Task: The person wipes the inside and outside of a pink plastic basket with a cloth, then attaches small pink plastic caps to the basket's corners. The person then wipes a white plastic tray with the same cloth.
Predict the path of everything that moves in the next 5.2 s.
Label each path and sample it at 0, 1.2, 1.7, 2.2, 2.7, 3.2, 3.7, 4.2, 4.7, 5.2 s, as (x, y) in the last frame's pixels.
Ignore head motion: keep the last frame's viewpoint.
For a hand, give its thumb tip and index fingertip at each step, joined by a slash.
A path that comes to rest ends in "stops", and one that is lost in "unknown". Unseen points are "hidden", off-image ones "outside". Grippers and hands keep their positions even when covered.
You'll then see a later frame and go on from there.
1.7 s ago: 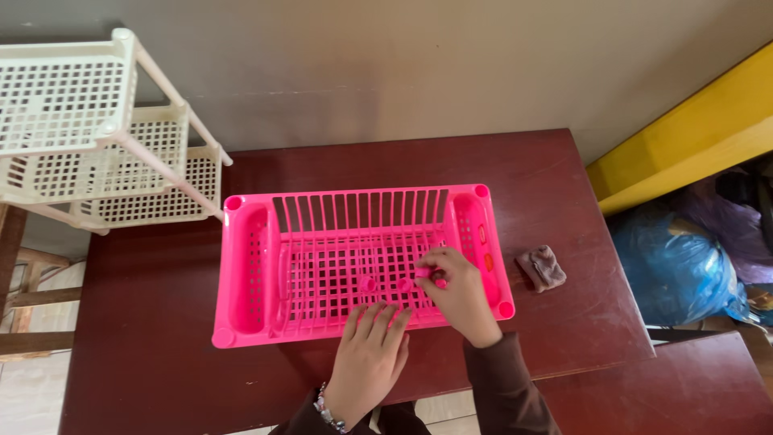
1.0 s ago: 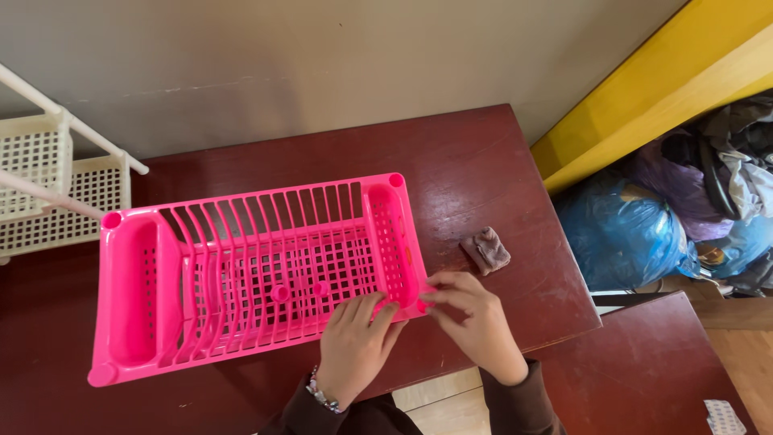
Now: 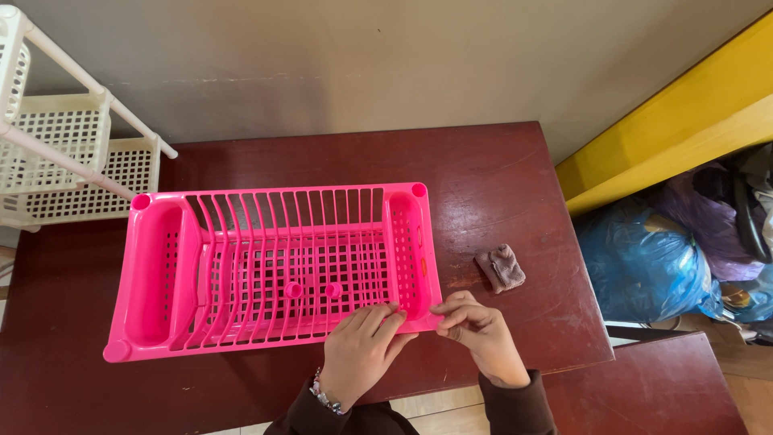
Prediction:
small pink plastic cap: (333, 290) (333, 290) (333, 290) (342, 295) (363, 263) (429, 189) (426, 187) (426, 191) stops
left hand: (413, 335)/(399, 315) (413, 334)/(400, 314) (410, 340)/(399, 318) (309, 314)/(318, 295) (343, 325)/(331, 297) (374, 350)/(366, 317) (376, 352)/(364, 322) stops
right hand: (443, 335)/(442, 331) (433, 315)/(423, 278) (454, 305)/(438, 260) (361, 319)/(344, 300) (366, 267)/(358, 255) (428, 195)/(432, 182) (427, 197)/(430, 190) (427, 202)/(428, 194) (426, 200)/(428, 198) (444, 190)/(442, 176)

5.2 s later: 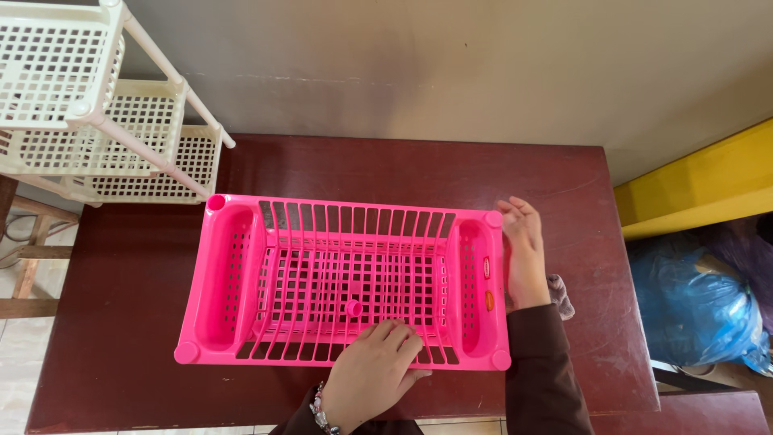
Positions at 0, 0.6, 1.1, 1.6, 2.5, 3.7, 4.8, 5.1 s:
small pink plastic cap: (354, 308) (354, 308) (354, 308) (283, 270) (140, 194) (150, 195) (139, 187) (130, 185)
left hand: (427, 374)/(415, 344) (425, 382)/(415, 347) (413, 373)/(410, 343) (272, 313)/(270, 275) (154, 280)/(154, 241) (175, 194)/(210, 192) (184, 195)/(214, 198) (173, 194)/(209, 196)
right hand: (510, 217)/(507, 201) (496, 217)/(482, 216) (472, 226)/(497, 194) (360, 302)/(339, 292) (170, 206)/(177, 192) (179, 213)/(182, 208) (174, 207)/(172, 198) (169, 210)/(162, 190)

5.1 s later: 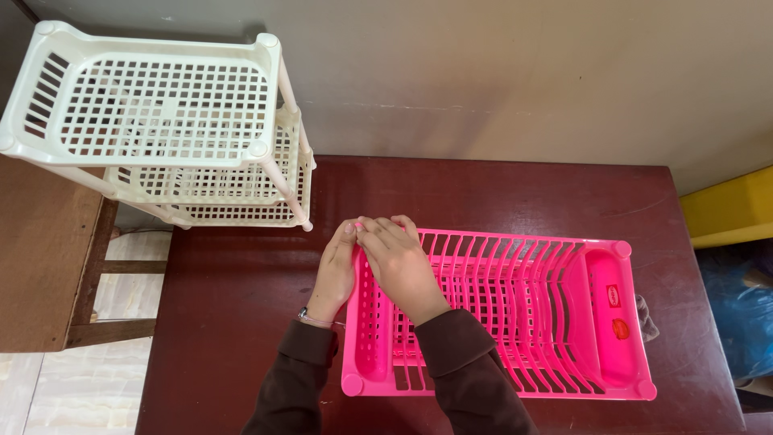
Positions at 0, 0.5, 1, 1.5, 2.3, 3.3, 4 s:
pink plastic dish rack basket: (498, 312) (498, 312) (498, 312) (498, 312) (480, 315) (466, 299) (459, 248)
small pink plastic cap: (622, 249) (622, 249) (622, 249) (622, 249) (616, 251) (611, 239) (595, 183)
small pink plastic cap: (359, 225) (359, 227) (361, 228) (370, 231) (363, 242) (390, 247) (370, 187)
left hand: (348, 226)/(373, 226) (347, 224)/(372, 227) (351, 225)/(371, 234) (354, 228)/(374, 235) (356, 323)/(342, 274) (338, 376)/(338, 354) (330, 297)/(330, 278)
right hand: (365, 244)/(361, 225) (361, 243)/(359, 229) (364, 244)/(365, 236) (395, 242)/(381, 225) (554, 289)/(554, 267) (628, 393)/(620, 335) (602, 310)/(599, 267)

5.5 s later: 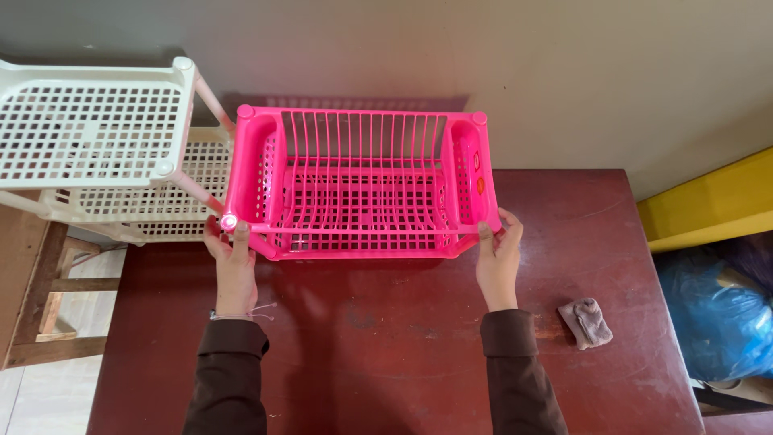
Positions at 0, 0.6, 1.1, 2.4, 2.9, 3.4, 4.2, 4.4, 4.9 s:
left hand: (240, 225)/(213, 215) (318, 254)/(276, 218) (366, 272)/(342, 225) outside outside outside outside outside outside
right hand: (483, 224)/(498, 213) (466, 248)/(480, 220) (464, 287)/(478, 239) outside outside outside outside outside outside

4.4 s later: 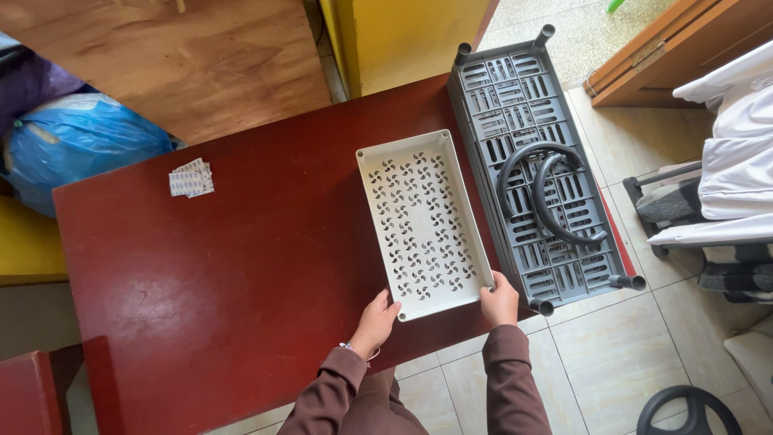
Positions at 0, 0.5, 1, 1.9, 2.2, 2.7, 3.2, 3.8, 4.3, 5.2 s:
white perforated plastic tray: (424, 225) (419, 224) (409, 234) (362, 259) (274, 329) outside outside outside outside outside
left hand: (398, 303)/(395, 287) (398, 298)/(384, 287) (382, 295)/(366, 272) (342, 338)/(330, 324) (278, 414)/(259, 399) outside outside outside outside outside
right hand: (484, 287)/(487, 271) (478, 286)/(485, 267) (453, 295)/(458, 274) (434, 313)/(423, 294) (373, 352)/(357, 335) outside outside outside outside outside

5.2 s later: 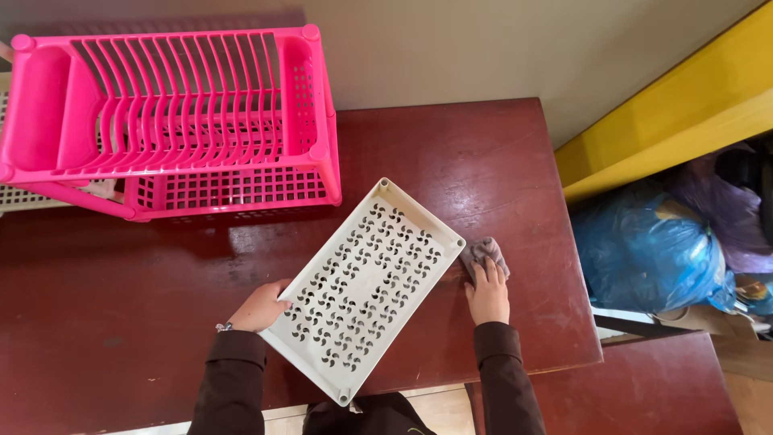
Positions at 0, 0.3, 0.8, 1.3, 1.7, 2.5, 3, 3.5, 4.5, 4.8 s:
white perforated plastic tray: (362, 288) (357, 287) (363, 275) (361, 263) (365, 260) stops
small brownish-gray cloth: (484, 257) (484, 250) (466, 253) (465, 225) (290, 269) (289, 267) (366, 230) (395, 220) (389, 210) (276, 252)
left hand: (291, 302)/(299, 281) (277, 302)/(252, 280) (282, 289)/(253, 265) (279, 285)/(253, 254) (279, 282)/(252, 257) (281, 285)/(261, 257) stops
right hand: (468, 286)/(475, 263) (488, 264)/(495, 243) (474, 268)/(472, 246) (475, 255)/(493, 219) (323, 298)/(305, 285) (326, 302)/(309, 289) (382, 258)/(374, 241) (414, 248)/(406, 235) (398, 239)/(401, 211) (305, 289)/(290, 264)

